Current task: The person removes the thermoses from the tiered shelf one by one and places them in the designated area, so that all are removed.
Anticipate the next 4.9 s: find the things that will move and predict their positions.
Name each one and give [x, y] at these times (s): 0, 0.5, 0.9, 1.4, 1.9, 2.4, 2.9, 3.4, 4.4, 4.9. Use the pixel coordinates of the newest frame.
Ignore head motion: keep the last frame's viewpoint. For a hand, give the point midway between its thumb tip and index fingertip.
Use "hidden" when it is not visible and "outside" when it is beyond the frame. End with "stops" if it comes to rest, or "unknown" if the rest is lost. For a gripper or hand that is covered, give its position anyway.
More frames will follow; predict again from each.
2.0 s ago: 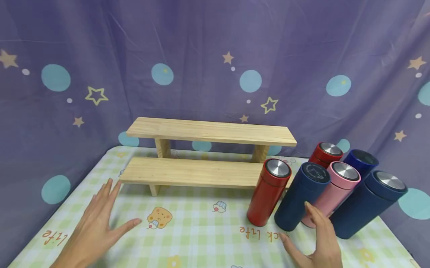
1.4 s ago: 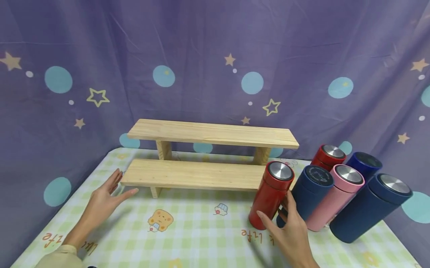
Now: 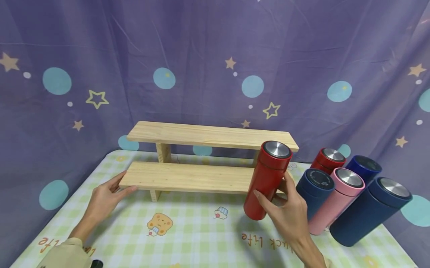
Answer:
red thermos with silver top: [267, 180] [258, 161] [246, 143] [234, 122] [214, 109] [202, 100] [193, 101] stops
right hand: [261, 180] [251, 160] [240, 140] [228, 119] [208, 106] [197, 97] [189, 98] [196, 109] [229, 167] [259, 192]

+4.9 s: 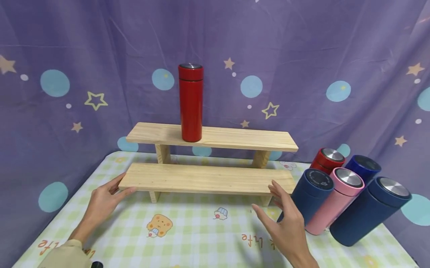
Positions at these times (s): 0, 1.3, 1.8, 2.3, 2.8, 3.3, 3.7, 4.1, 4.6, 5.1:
navy thermos with dark top: [307, 198] [307, 198] [304, 202] [304, 200] [304, 193] [296, 181] [287, 172] [278, 164] [270, 152] [261, 142]
right hand: [258, 193] [301, 213] [300, 209] [298, 206] [297, 198] [289, 187] [280, 177] [271, 168] [262, 157] [255, 146]

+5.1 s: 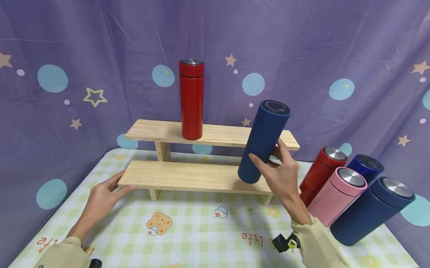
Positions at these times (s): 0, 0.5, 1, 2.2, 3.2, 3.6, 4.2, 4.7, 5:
navy thermos with dark top: [263, 141] [255, 130] [248, 119] [232, 103] stops
right hand: [256, 145] [248, 133] [240, 122] [226, 103] [245, 141] [275, 174] [325, 209] [329, 208] [327, 205]

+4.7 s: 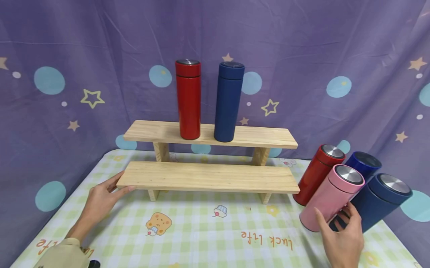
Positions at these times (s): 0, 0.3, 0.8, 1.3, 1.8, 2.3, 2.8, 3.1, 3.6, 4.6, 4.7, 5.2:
pink thermos: [332, 197] [332, 197] [331, 197] [332, 189] [327, 177] [307, 161] [297, 144] [293, 134] [284, 122] [271, 106] [269, 106] [267, 105]
right hand: [327, 205] [325, 203] [324, 203] [323, 195] [317, 183] [299, 166] [289, 148] [286, 138] [277, 125] [263, 108] stops

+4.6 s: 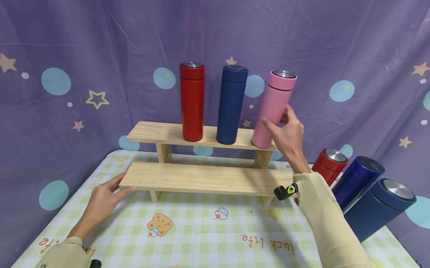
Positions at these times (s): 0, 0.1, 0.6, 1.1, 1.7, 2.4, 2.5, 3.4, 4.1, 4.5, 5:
red thermos with silver top: [327, 170] [327, 170] [327, 170] [327, 170] [327, 170] [322, 179] [322, 178] [327, 171] [320, 164] [296, 162] [260, 159]
right hand: [266, 110] [265, 110] [264, 108] [275, 127] [313, 170] [319, 176] [319, 175] [324, 169] [314, 163] [291, 160] [253, 158]

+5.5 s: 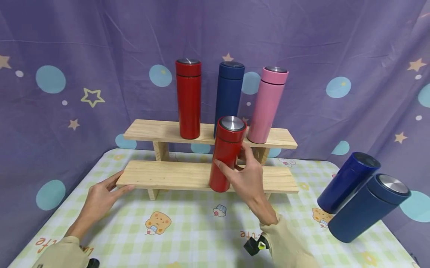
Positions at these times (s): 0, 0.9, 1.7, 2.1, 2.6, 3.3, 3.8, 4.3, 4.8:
red thermos with silver top: [226, 153] [191, 147] [182, 148] stops
right hand: [220, 152] [186, 144] [178, 144] [178, 145] [196, 154] [237, 174] [262, 185] [291, 203] [322, 215]

